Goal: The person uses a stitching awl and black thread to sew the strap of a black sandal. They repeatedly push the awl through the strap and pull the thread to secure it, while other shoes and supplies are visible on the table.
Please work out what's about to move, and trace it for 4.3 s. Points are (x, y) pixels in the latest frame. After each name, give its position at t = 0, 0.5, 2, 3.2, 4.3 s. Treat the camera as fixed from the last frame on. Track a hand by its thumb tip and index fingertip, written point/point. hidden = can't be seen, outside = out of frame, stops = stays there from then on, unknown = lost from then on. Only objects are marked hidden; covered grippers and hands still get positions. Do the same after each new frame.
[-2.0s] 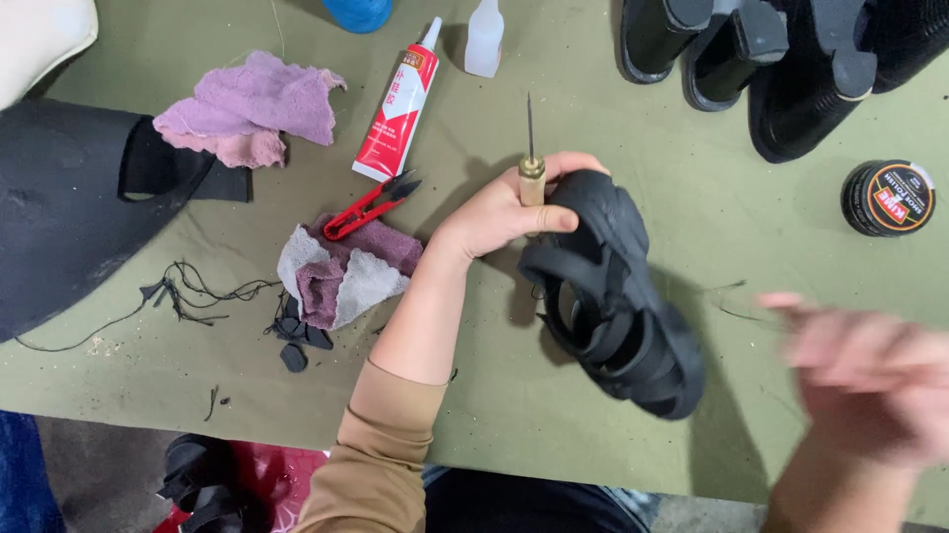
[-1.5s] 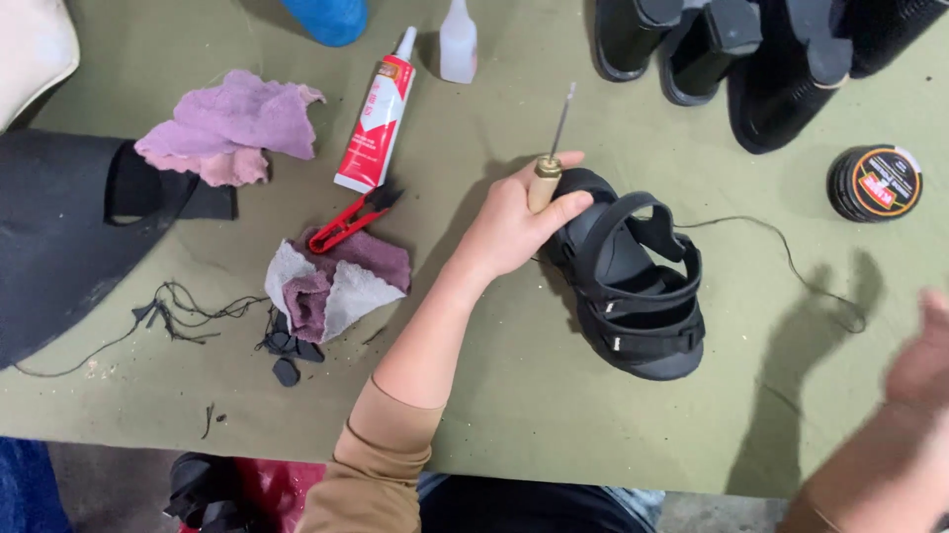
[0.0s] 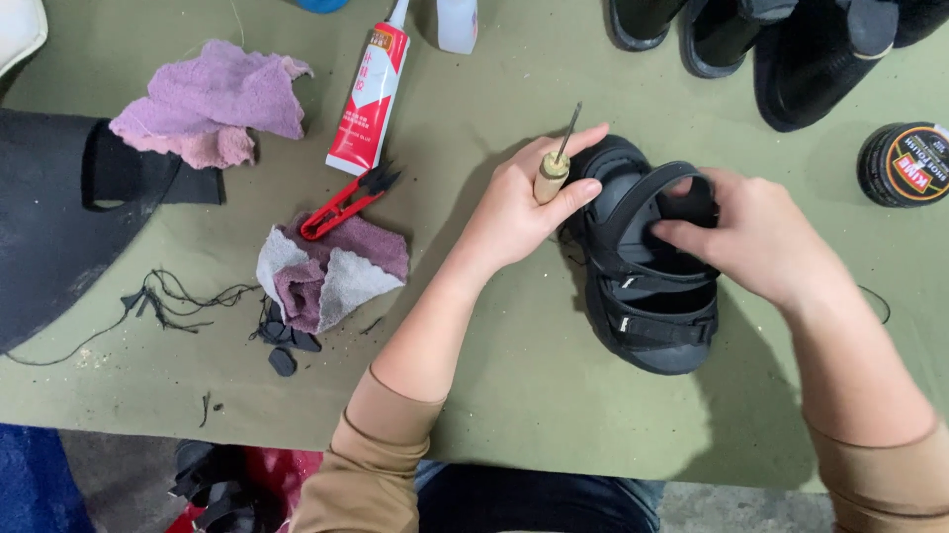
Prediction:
black strapped sandal: (644, 255) (672, 279) (662, 289) (646, 275) (646, 275)
wooden-handled stitching awl: (553, 169) (566, 203) (554, 237) (505, 209) (484, 203)
long black sewing thread: (881, 303) (881, 303) (911, 338) (869, 317) (864, 305)
left hand: (595, 182)/(605, 131) (629, 206)/(629, 210) (619, 273)/(614, 288) (553, 224)/(558, 234) (521, 209)/(526, 218)
right hand: (660, 233)/(667, 204) (749, 330)/(727, 316) (592, 366)/(651, 332) (730, 312)/(710, 286) (714, 274)/(720, 235)

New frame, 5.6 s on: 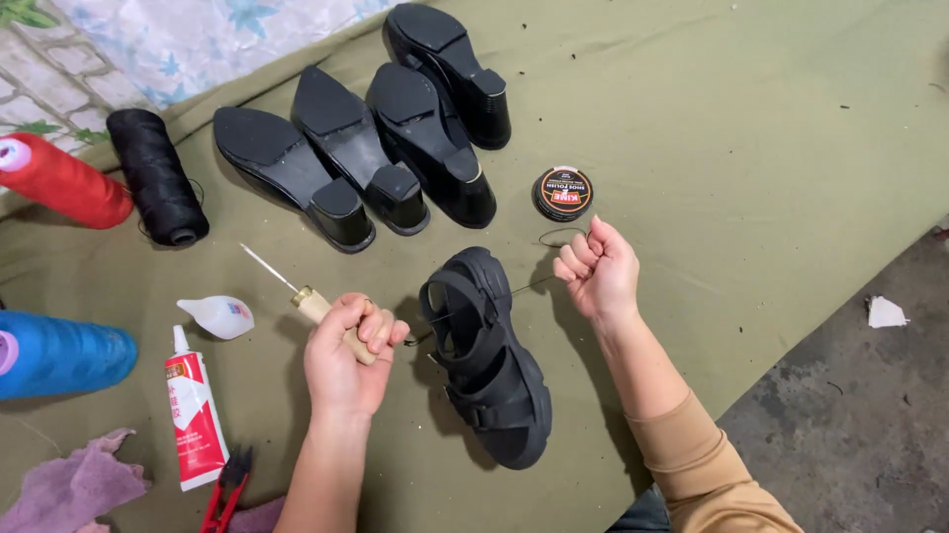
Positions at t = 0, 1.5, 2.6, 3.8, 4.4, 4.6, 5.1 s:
black strapped sandal: (486, 358) (500, 331) (502, 336) (506, 335) stops
wooden-handled stitching awl: (313, 305) (376, 289) stops
left hand: (361, 307)/(361, 317) (416, 305)/(400, 321) (420, 300)/(408, 319) (422, 307)/(412, 324) (419, 302)/(422, 315) stops
right hand: (596, 219)/(603, 256) (596, 212)/(607, 239) stops

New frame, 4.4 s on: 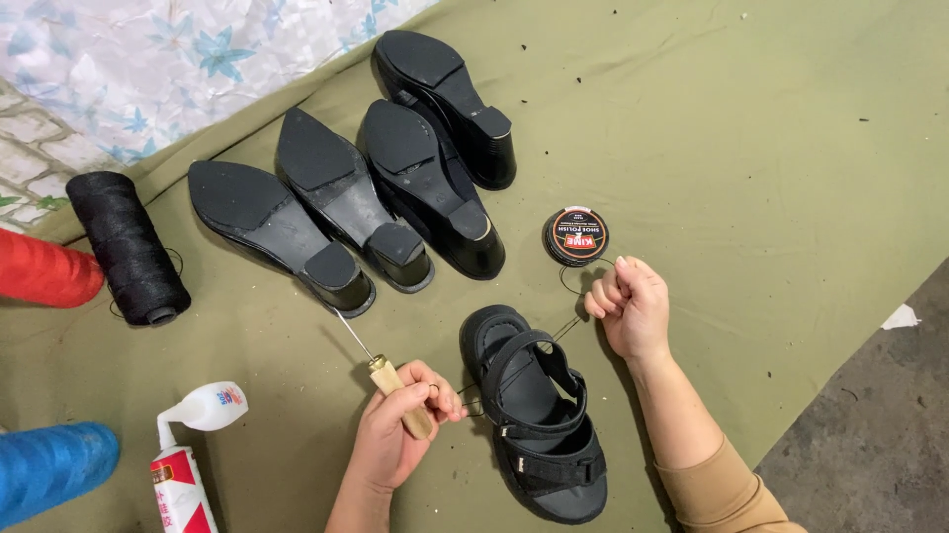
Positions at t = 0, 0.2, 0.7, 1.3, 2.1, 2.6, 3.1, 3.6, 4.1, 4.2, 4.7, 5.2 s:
black strapped sandal: (531, 413) (531, 413) (531, 415) (531, 425) (521, 453) (495, 509) outside outside outside outside (528, 493) (613, 498)
wooden-handled stitching awl: (384, 375) (383, 375) (383, 376) (378, 378) outside outside outside outside outside outside outside outside
long black sewing thread: (574, 321) (573, 320) (573, 320) (599, 291) (576, 328) (541, 377) (535, 391) (568, 357) (597, 360) stops
left hand: (430, 389)/(435, 404) (430, 389)/(433, 402) (430, 389)/(434, 399) (419, 381)/(427, 387) (405, 530)/outside outside outside outside outside outside outside/(460, 480) outside/(438, 524)
right hand: (617, 260)/(631, 295) (617, 260)/(632, 295) (617, 261)/(634, 295) (614, 411)/(600, 357) (555, 499)/(555, 398) outside/(513, 492) outside/(501, 492) unknown

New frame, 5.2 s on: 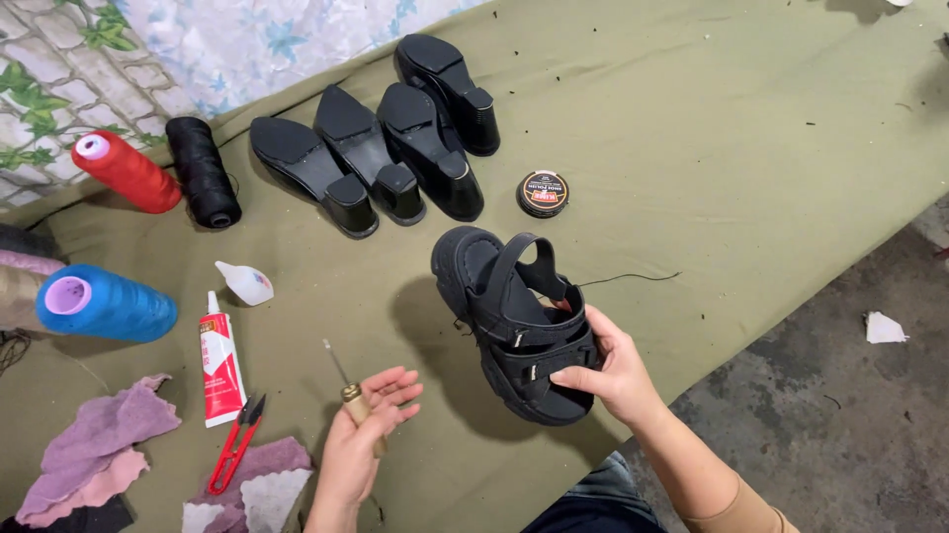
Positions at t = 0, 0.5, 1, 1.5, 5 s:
black strapped sandal: (519, 326) (570, 257) (548, 228) (481, 249) (421, 325)
wooden-handled stitching awl: (356, 403) (347, 403) (344, 413) (336, 416) (328, 410)
long black sewing thread: (623, 275) (502, 260) (491, 246) (597, 240) (554, 276)
left hand: (397, 405)/(403, 375) (382, 406)/(389, 379) (379, 417)/(389, 387) (367, 426)/(389, 401) (347, 418)/(382, 398)
right hand: (551, 374)/(553, 307) (605, 325)/(616, 250) (581, 287)/(594, 225) (521, 291)/(522, 256) (441, 371)/(460, 320)

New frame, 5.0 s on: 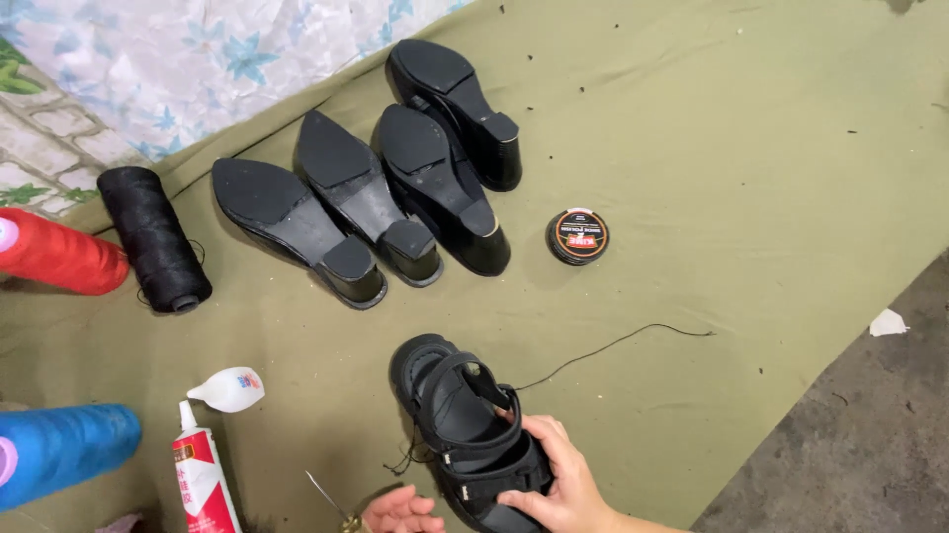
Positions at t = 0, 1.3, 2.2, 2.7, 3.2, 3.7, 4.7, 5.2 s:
black strapped sandal: (469, 435) (519, 457) (519, 451) stops
wooden-handled stitching awl: (350, 523) (353, 529) (491, 477) (481, 480) (480, 481) (489, 470) stops
left hand: outside/(411, 492) (387, 519)/(395, 487) (496, 495)/(476, 521) (488, 500)/(465, 531) (490, 500)/(462, 523) (494, 495)/(472, 504) (490, 481)/(463, 514) (490, 482)/(464, 516)
right hand: (499, 493)/(511, 417) (557, 525)/(558, 445) (545, 506)/(540, 443) (544, 498)/(543, 435) (546, 496)/(549, 413) stops

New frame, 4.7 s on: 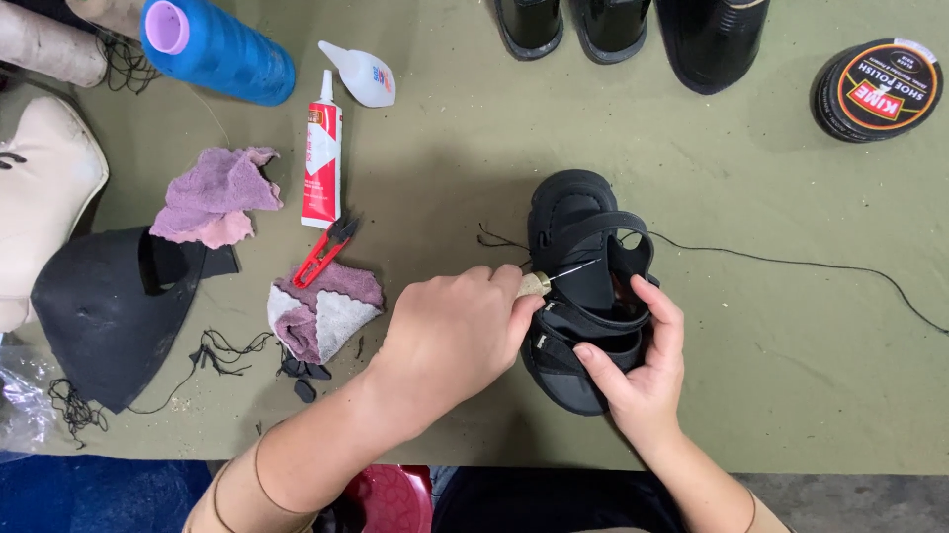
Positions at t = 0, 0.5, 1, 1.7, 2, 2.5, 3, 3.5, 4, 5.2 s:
wooden-handled stitching awl: (532, 284) (532, 285) (531, 284) (532, 282) (537, 282) (542, 279) (549, 274) (565, 272) (561, 268) (570, 263)
left hand: (533, 299)/(493, 308) (533, 300)/(492, 309) (531, 298)/(494, 304) (533, 297)/(494, 308) (537, 296)/(500, 306) (539, 291)/(502, 301) (546, 289)/(509, 294) (561, 289)/(525, 296) (560, 283)/(525, 284) (573, 280)/(537, 271)
right hand: (583, 346)/(637, 283) (583, 349)/(639, 283) (583, 349)/(638, 284) (583, 347)/(638, 283) (581, 348)/(638, 283) (576, 347)/(619, 282) (579, 342)/(618, 283) (584, 346)/(662, 277) (577, 337)/(612, 280) (581, 329)/(604, 277)

